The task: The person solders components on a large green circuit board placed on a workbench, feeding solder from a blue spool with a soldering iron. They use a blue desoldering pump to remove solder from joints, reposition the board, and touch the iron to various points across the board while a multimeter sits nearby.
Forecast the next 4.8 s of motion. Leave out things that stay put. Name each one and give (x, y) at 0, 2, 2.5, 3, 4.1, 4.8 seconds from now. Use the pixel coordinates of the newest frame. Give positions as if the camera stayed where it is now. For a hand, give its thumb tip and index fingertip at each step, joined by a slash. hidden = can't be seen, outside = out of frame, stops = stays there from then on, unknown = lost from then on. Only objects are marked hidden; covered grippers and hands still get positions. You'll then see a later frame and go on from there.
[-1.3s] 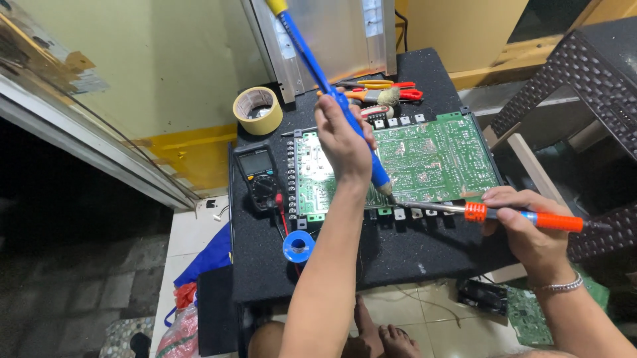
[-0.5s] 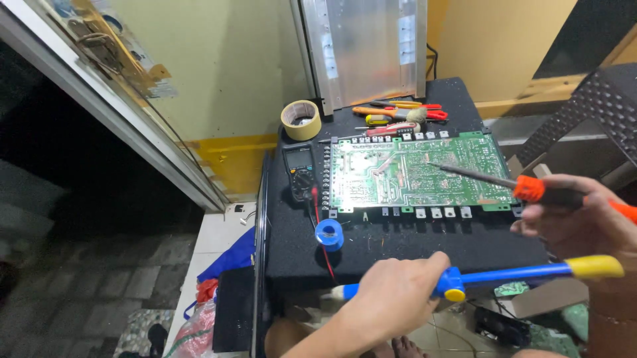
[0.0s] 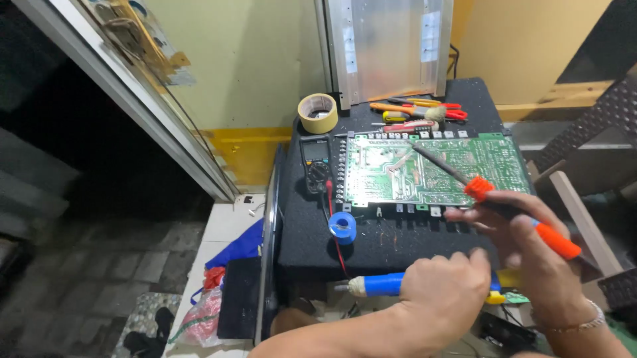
blue and yellow desoldering pump: (453, 283) hidden hidden hidden (259, 240) (332, 55)
orange soldering iron: (493, 197) (563, 178) (566, 172) (535, 166) (520, 160) (532, 138)
right hand: (514, 219)/(482, 198) (536, 173)/(560, 150) (542, 173)/(566, 149) (521, 158)/(531, 152) (505, 156)/(523, 151) (497, 155)/(534, 120)

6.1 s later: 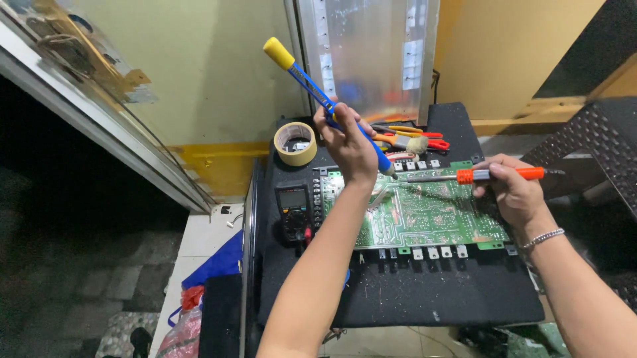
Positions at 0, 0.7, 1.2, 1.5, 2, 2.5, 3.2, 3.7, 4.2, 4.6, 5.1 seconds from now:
blue and yellow desoldering pump: (331, 111) (331, 114) (332, 121) (338, 122) (340, 122) (348, 122) (261, 215) (270, 219) (268, 223) (252, 221) (319, 137)
orange soldering iron: (478, 175) (481, 173) (503, 203) (498, 208) (490, 208) (492, 211) (481, 202) (453, 208) (447, 190) (474, 180) (469, 218)
large green circuit board: (413, 209) (413, 209) (413, 209) (413, 209) (413, 209) (413, 209) (413, 209) (401, 201) (397, 186) stops
left hand: (340, 108)/(336, 98) (332, 111)/(336, 101) (327, 121)/(338, 110) (334, 124)/(345, 113) (340, 126)/(347, 113) (346, 123)/(353, 110) (286, 208)/(262, 201) (291, 210)/(280, 207) (289, 215)/(278, 210) (270, 206)/(260, 204) (320, 136)/(321, 124)
right hand: (496, 165)/(481, 169) (502, 159)/(485, 167) (517, 191)/(507, 200) (509, 193)/(499, 204) (502, 193)/(493, 203) (501, 195)/(490, 204) (462, 251)/(473, 199) (437, 257)/(445, 206) (431, 240)/(440, 189) (480, 188)/(474, 166) (485, 219)/(477, 210)

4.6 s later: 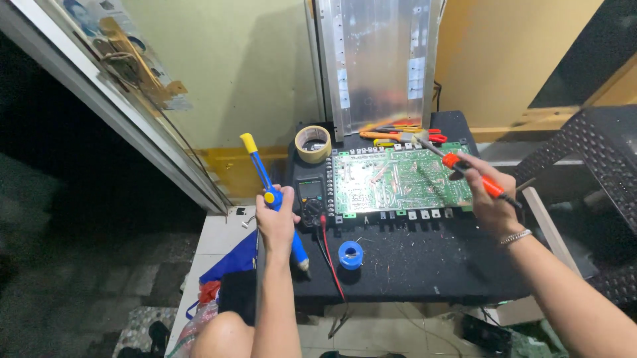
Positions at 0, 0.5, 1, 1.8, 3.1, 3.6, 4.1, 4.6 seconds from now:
blue and yellow desoldering pump: (275, 202) (333, 130) (342, 127) (355, 129) (362, 129) (373, 98) (387, 211) (382, 254)
orange soldering iron: (461, 167) (459, 202) (475, 218) (470, 223) (470, 223) (529, 186) (461, 129) (407, 181)
left hand: (290, 189)/(281, 189) (334, 128)/(334, 121) (337, 124)/(343, 114) (349, 125)/(361, 119) (361, 127)/(371, 125) (391, 98)/(382, 89) (374, 220)/(377, 200) (396, 250)/(400, 231)
right hand: (466, 173)/(461, 156) (472, 202)/(466, 196) (499, 213)/(488, 219) (495, 215)/(485, 222) (493, 215)/(484, 221) (567, 195)/(536, 189) (489, 124)/(461, 121) (431, 182)/(407, 171)

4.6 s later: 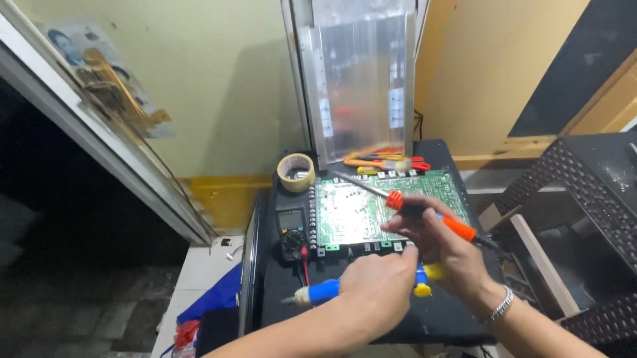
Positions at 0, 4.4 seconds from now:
blue and yellow desoldering pump: (383, 282) (225, 265)
orange soldering iron: (406, 205) (536, 130)
left hand: (398, 278)/(401, 257) (245, 260)/(234, 266)
right hand: (432, 206)/(405, 194) (518, 135)/(528, 124)

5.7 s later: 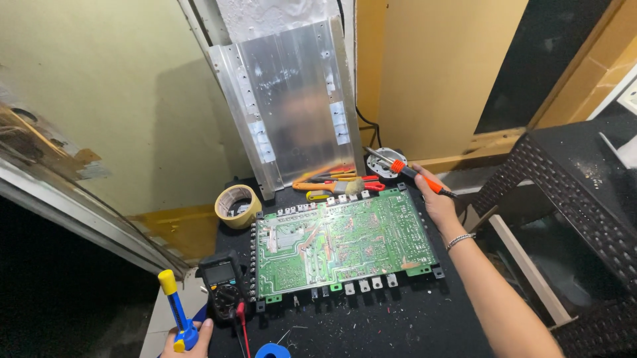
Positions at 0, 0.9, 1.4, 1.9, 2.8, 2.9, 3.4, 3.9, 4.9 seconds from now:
right hand: (418, 176)/(416, 167) (429, 181)/(427, 173) (415, 182)/(415, 167) (425, 184)/(421, 169) (432, 187)/(418, 178) (440, 186)/(422, 176) (429, 183)/(427, 171) (429, 196)/(431, 182) (448, 193)/(439, 182)

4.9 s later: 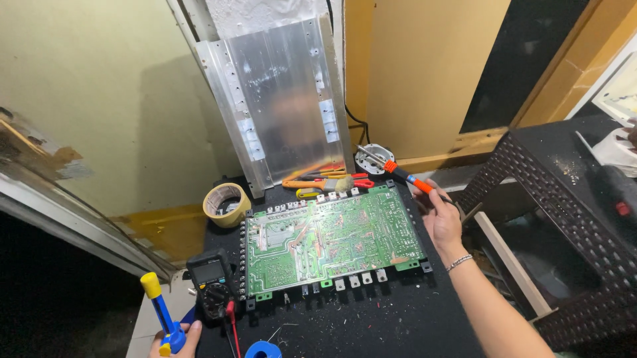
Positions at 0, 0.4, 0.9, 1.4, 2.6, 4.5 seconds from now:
orange soldering iron: (398, 171) (401, 178) (395, 177) (397, 175) (411, 180) (411, 180)
right hand: (436, 191)/(427, 181) (437, 198)/(431, 189) (428, 201)/(418, 190) (435, 197)/(417, 186) (437, 217)/(424, 211) outside

